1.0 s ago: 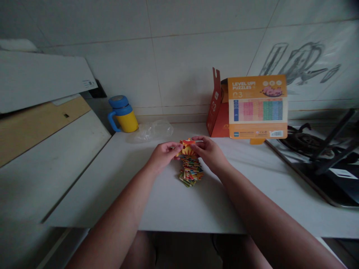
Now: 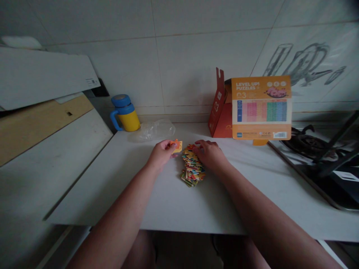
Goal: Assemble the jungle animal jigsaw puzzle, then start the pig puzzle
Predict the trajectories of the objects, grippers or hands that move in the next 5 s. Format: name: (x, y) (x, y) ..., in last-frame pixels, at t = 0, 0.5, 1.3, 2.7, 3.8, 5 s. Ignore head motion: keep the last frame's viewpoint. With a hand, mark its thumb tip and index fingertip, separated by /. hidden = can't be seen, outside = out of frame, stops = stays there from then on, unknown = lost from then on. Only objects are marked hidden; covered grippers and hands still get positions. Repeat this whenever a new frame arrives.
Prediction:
pile of colorful jigsaw pieces: (192, 166) (194, 163) (189, 146) (193, 140) stops
orange lion-body corner puzzle piece: (176, 146) (185, 189) (179, 156) (184, 156) (188, 163) (180, 158)
left hand: (180, 144)/(177, 146) (194, 186)/(190, 186) (185, 153)/(181, 156) (192, 158)/(187, 155) (196, 168)/(194, 161) (183, 156)/(184, 152)
right hand: (195, 148)/(196, 144) (197, 149)/(198, 148) (197, 147)/(199, 144) (195, 144)/(194, 147) (191, 154)/(193, 154) (216, 138)/(216, 142)

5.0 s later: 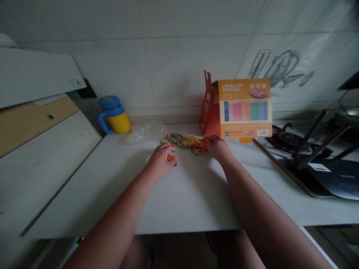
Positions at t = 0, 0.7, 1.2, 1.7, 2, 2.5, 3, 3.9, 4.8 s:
orange lion-body corner puzzle piece: (172, 159) (179, 162) hidden hidden hidden hidden hidden (165, 161) (165, 161)
yellow puzzle piece with red lion mane: hidden hidden hidden hidden hidden (195, 149) (183, 150) (175, 145) (175, 147)
yellow puzzle piece with red grass: hidden hidden (200, 159) (201, 154) (197, 159) (194, 166) (194, 166) (189, 161) (181, 161)
orange and purple puzzle piece: hidden (187, 159) (184, 159) (184, 163) (181, 167) (178, 171) stops
left hand: (175, 157)/(176, 153) (184, 167)/(186, 158) (179, 162)/(183, 159) (179, 163)/(185, 159) (176, 165)/(188, 161) (180, 156)/(183, 152) (179, 152)/(178, 153) (175, 146)/(170, 148) (178, 150)/(176, 147)
right hand: (207, 138)/(207, 142) (203, 141)/(203, 143) (199, 150)/(201, 157) (204, 145)/(206, 149) (200, 146)/(202, 152) (195, 142)/(199, 150) (192, 160)/(196, 156) (192, 163)/(192, 158) (179, 154)/(183, 151)

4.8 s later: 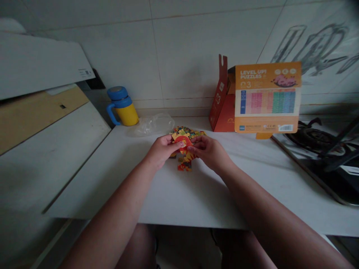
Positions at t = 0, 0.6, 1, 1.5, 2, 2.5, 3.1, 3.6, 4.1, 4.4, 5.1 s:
orange lion-body corner puzzle piece: (173, 155) (173, 155) (173, 155) (173, 155) (173, 155) (173, 155) (173, 155) (173, 155) (173, 155) (173, 155) (166, 152)
yellow puzzle piece with red lion mane: (182, 140) (181, 141) (179, 142) (175, 143) (190, 159) (187, 161) stops
yellow puzzle piece with red grass: (188, 155) (186, 156) (185, 156) (182, 156) (188, 179) stops
orange and purple puzzle piece: (185, 166) (185, 166) (185, 166) (186, 166) (218, 161) (215, 161) (202, 160) (203, 161) (200, 160) stops
left hand: (186, 144)/(184, 140) (187, 146)/(184, 145) (186, 144)/(182, 145) (182, 144)/(177, 146) (193, 167)/(185, 168) (185, 159)/(185, 156) (186, 167)/(187, 168) (185, 167)/(186, 168) (185, 167)/(187, 169) (185, 161)/(187, 163) (170, 159)/(163, 150)
right hand: (186, 147)/(191, 144) (184, 149)/(190, 144) (184, 150)/(191, 147) (187, 172)/(189, 162) (219, 169)/(221, 158) (214, 169)/(215, 158) (201, 168)/(199, 160) (201, 171)/(201, 159) (200, 167)/(196, 160) (196, 165)/(196, 159) (196, 165)/(196, 157)

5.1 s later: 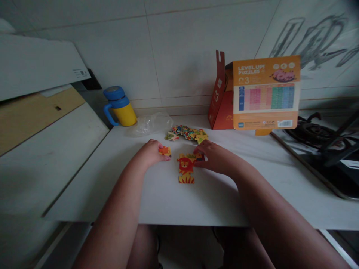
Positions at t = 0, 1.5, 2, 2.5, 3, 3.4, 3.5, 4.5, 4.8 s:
orange lion-body corner puzzle piece: (164, 152) (201, 177) (201, 176) (201, 176) (201, 176) (201, 176) (201, 176) (198, 164) (198, 165)
orange and purple puzzle piece: (199, 157) (200, 160) (201, 159) (202, 159) (201, 158) (201, 159) (201, 159) (191, 151) (191, 151)
left hand: (169, 159)/(162, 150) (186, 178)/(188, 171) (186, 178)/(188, 171) (186, 177)/(188, 171) (199, 184)/(198, 170) (200, 184)/(200, 171) (200, 185)/(199, 171) (184, 160)/(189, 160) (184, 161)/(190, 160)
right hand: (196, 163)/(195, 156) (203, 169)/(201, 165) (202, 164)/(202, 165) (204, 165)/(202, 166) (205, 162)/(207, 162) (204, 167)/(208, 164) (204, 167)/(208, 164) (199, 154)/(204, 160) (198, 157)/(203, 160)

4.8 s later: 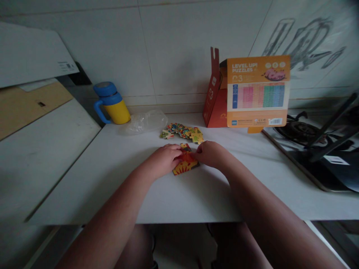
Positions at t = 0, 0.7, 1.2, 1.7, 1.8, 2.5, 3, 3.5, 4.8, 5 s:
left hand: (179, 159)/(185, 159) (180, 159)/(187, 157) (184, 162)/(187, 159) (186, 174)/(191, 161) (187, 179)/(194, 163) (181, 176)/(184, 153) (173, 149)/(171, 142) (172, 148)/(171, 136) (171, 150)/(171, 143) (171, 150)/(170, 143)
right hand: (193, 155)/(198, 158) (193, 154)/(197, 158) (190, 161)/(197, 161) (193, 151)/(199, 155) (195, 147)/(200, 151) (197, 143)/(197, 133) (193, 144)/(193, 137) (200, 139)/(202, 131) (209, 142)/(208, 135) (213, 140)/(215, 133)

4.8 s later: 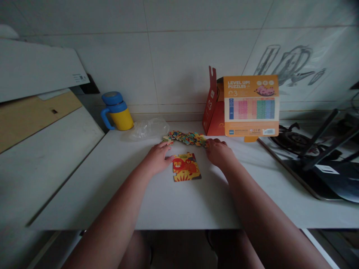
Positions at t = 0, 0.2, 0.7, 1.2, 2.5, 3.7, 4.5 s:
green puzzle piece: (167, 140) (167, 140) (167, 140) (167, 140) hidden (164, 144) (154, 145)
left hand: (173, 157)/(172, 150) (173, 157)/(172, 150) (173, 156)/(172, 150) (173, 156)/(172, 150) (171, 152)/(170, 141) (162, 151)/(162, 151) (149, 148)/(149, 143)
right hand: (209, 149)/(207, 142) (213, 148)/(214, 140) (205, 148)/(209, 138) (196, 149)/(197, 136) (192, 148)/(195, 134) (205, 140)/(203, 138) (193, 148)/(193, 139)

